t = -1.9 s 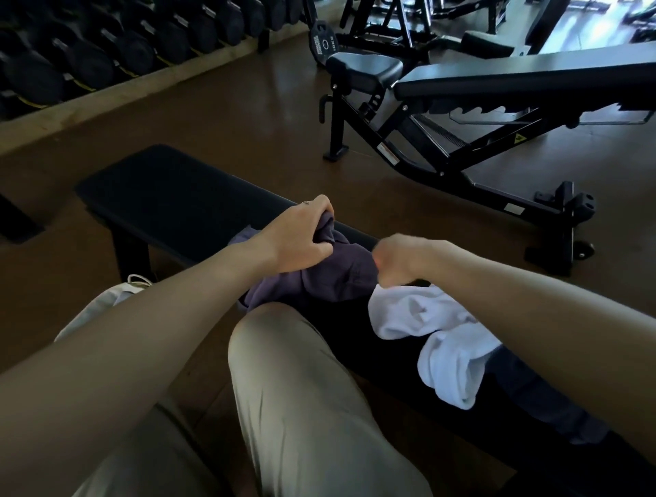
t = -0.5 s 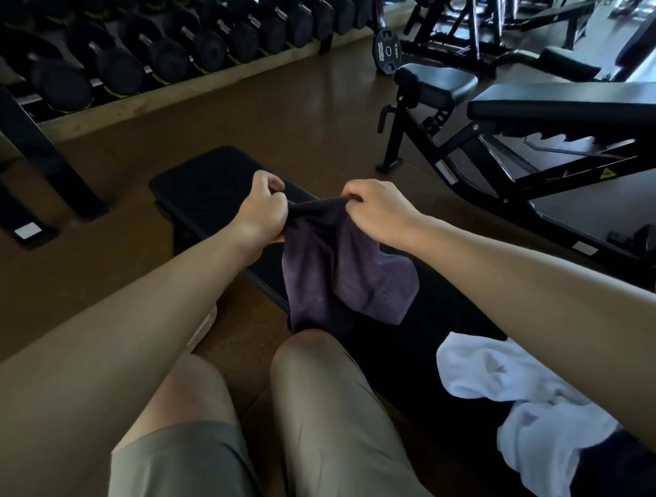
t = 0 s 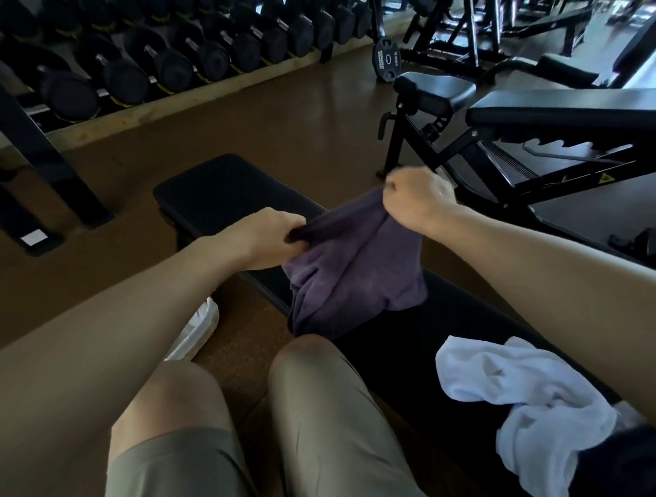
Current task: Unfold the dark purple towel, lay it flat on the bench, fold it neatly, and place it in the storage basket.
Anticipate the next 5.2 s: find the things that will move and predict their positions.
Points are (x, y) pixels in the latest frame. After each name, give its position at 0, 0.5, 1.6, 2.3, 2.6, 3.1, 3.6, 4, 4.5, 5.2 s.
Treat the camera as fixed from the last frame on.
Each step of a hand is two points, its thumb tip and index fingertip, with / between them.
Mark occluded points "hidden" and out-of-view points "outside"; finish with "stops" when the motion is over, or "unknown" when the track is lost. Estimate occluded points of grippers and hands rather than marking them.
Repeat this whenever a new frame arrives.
dark purple towel: (354, 264) (350, 274) (347, 280) (327, 179) (322, 258) (317, 262) (310, 254) (315, 259) (317, 269) (322, 273)
left hand: (317, 241)/(311, 250) (314, 226)/(294, 245) (265, 235)/(265, 225) (225, 158)/(213, 135) (230, 255)/(221, 245) (229, 262)/(215, 243) (362, 322)/(358, 306) (374, 358)/(376, 349) (352, 382)/(356, 381) (375, 341)/(362, 290)
right hand: (391, 186)/(390, 203) (350, 218)/(362, 228) (378, 233)/(369, 237) (377, 220)/(383, 216) (337, 319)/(337, 310) (319, 329)/(322, 321) (383, 334)/(388, 319) (383, 361)/(396, 347) (387, 389)/(384, 387) (429, 276)/(436, 255)

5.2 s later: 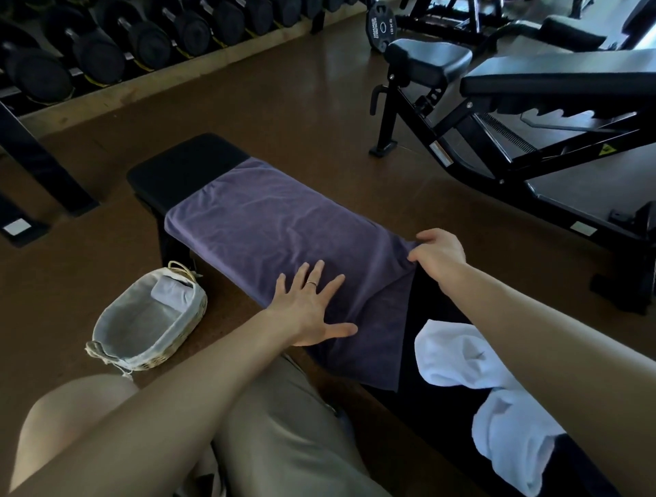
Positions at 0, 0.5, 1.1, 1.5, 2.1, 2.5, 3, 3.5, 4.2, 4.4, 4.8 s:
dark purple towel: (305, 256) (301, 256) (316, 269) (312, 276) (312, 276) (312, 276) (313, 268) (301, 257) (307, 261) stops
left hand: (354, 326)/(342, 273) (417, 360)/(398, 312) (404, 379)/(396, 377) (357, 301)/(354, 271) (244, 240)/(236, 221) (218, 203)/(210, 189) (175, 204)/(172, 224) (152, 194)/(156, 206) (232, 200)/(220, 183) stops
right hand: (412, 257)/(421, 234) (418, 242)/(422, 243) (441, 249)/(446, 246) (399, 255)/(398, 234) (272, 235)/(273, 214) (241, 197)/(243, 179) (252, 157)/(259, 157) (248, 144)/(249, 151) (217, 175)/(211, 172) (233, 173)/(224, 162) (220, 176)/(209, 166)

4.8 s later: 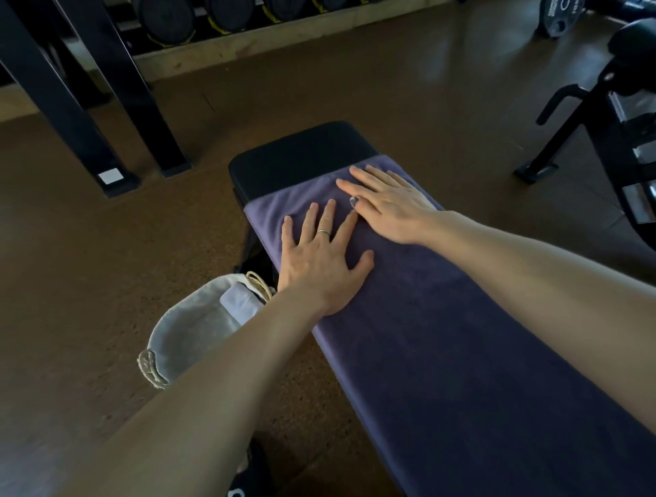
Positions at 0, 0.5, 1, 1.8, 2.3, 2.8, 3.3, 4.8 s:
dark purple towel: (436, 343) (436, 343) (436, 343) (436, 343) (436, 343) (451, 361) (496, 406) (500, 433)
left hand: (371, 249)/(353, 207) (311, 211)/(278, 182) (407, 269)/(382, 219) outside/(588, 487) outside/(599, 494) outside outside outside
right hand: (355, 198)/(340, 177) (359, 183)/(355, 156) (417, 256)/(414, 221) outside outside outside (648, 476)/(632, 410) outside

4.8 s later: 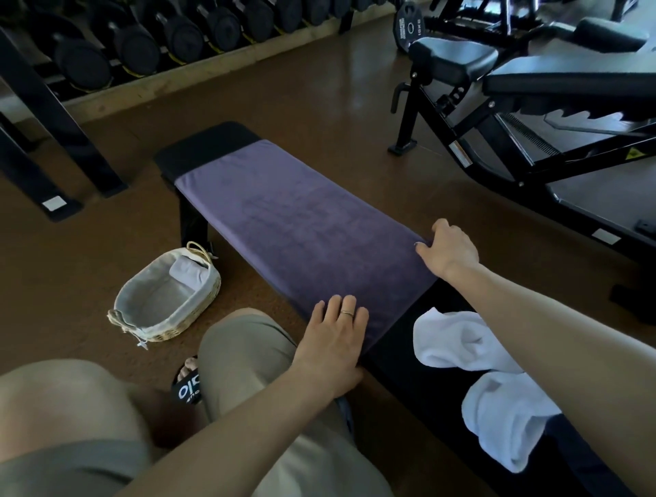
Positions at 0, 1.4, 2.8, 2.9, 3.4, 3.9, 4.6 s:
dark purple towel: (310, 238) (261, 193) (272, 208) (272, 211) (273, 211) (273, 211) (269, 206)
left hand: (360, 362)/(362, 307) (176, 159)/(188, 163) (174, 181)/(175, 183) (175, 182)/(175, 183) (176, 177)/(176, 178) (182, 175)/(181, 176) (178, 172)/(172, 172)
right hand: (418, 243)/(436, 229) (291, 110)/(290, 112) (277, 134)/(280, 142) (279, 139)/(280, 147) (265, 137)/(266, 141) (268, 141)/(271, 140) (274, 134)/(271, 125)

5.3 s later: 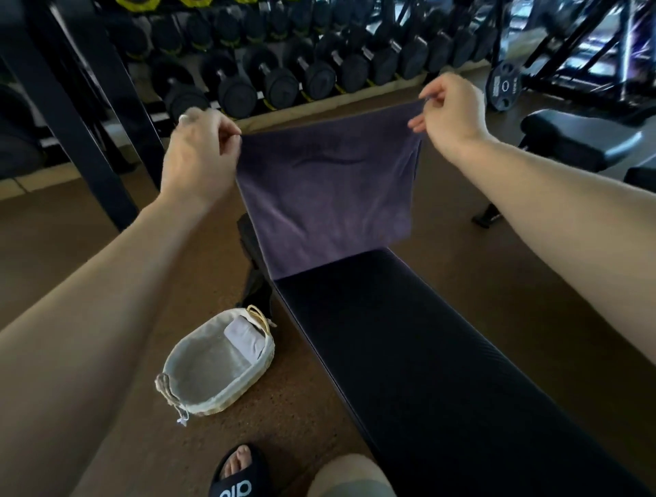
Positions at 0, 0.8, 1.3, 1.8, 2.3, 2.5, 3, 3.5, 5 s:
dark purple towel: (330, 190) (409, 371) (423, 294) (507, 229) (437, 429) (433, 426) (432, 423) (432, 423) (462, 435)
left hand: (231, 131)/(232, 128) (323, 413)/(320, 416) (298, 216)/(297, 214) (367, 124)/(369, 117) (292, 378)/(298, 390) (284, 387)/(293, 391) (439, 414)/(436, 364) outside/(445, 408) (413, 481)/(414, 496)
right hand: (443, 101)/(424, 102) (525, 430)/(529, 431) (575, 248)/(577, 246) outside outside outside (456, 404)/(454, 358) (487, 391)/(492, 353) (528, 321)/(525, 308)

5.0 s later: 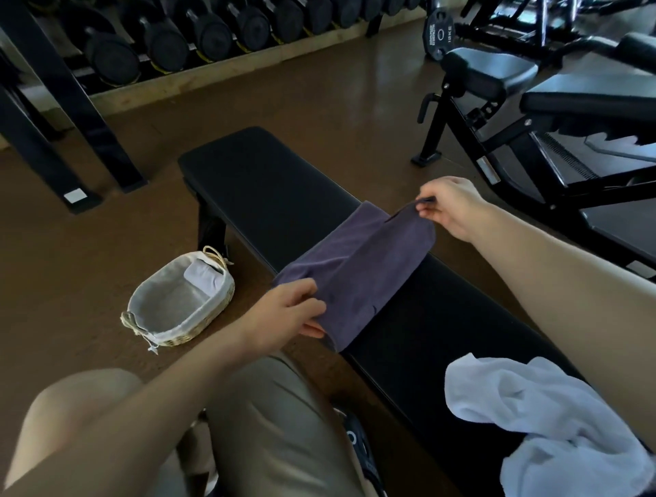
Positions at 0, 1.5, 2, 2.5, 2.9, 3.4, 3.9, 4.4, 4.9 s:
dark purple towel: (361, 272) (344, 260) (340, 251) (340, 251) (340, 251) (343, 248) (338, 247) (340, 244) (335, 249)
left hand: (324, 303)/(324, 310) (277, 268)/(275, 267) (274, 238)/(269, 215) (325, 277)/(308, 243) (322, 278)/(303, 241) (275, 258)/(254, 249) (272, 257)/(282, 260) (283, 257)/(286, 252) (271, 264)/(278, 260)
right hand: (419, 199)/(418, 191) (378, 202)/(374, 204) (327, 241)/(328, 220) (386, 224)/(392, 208) (356, 241)/(356, 219) (291, 323)/(283, 280) (308, 293)/(309, 288) (327, 288)/(325, 279) (305, 309)/(308, 300)

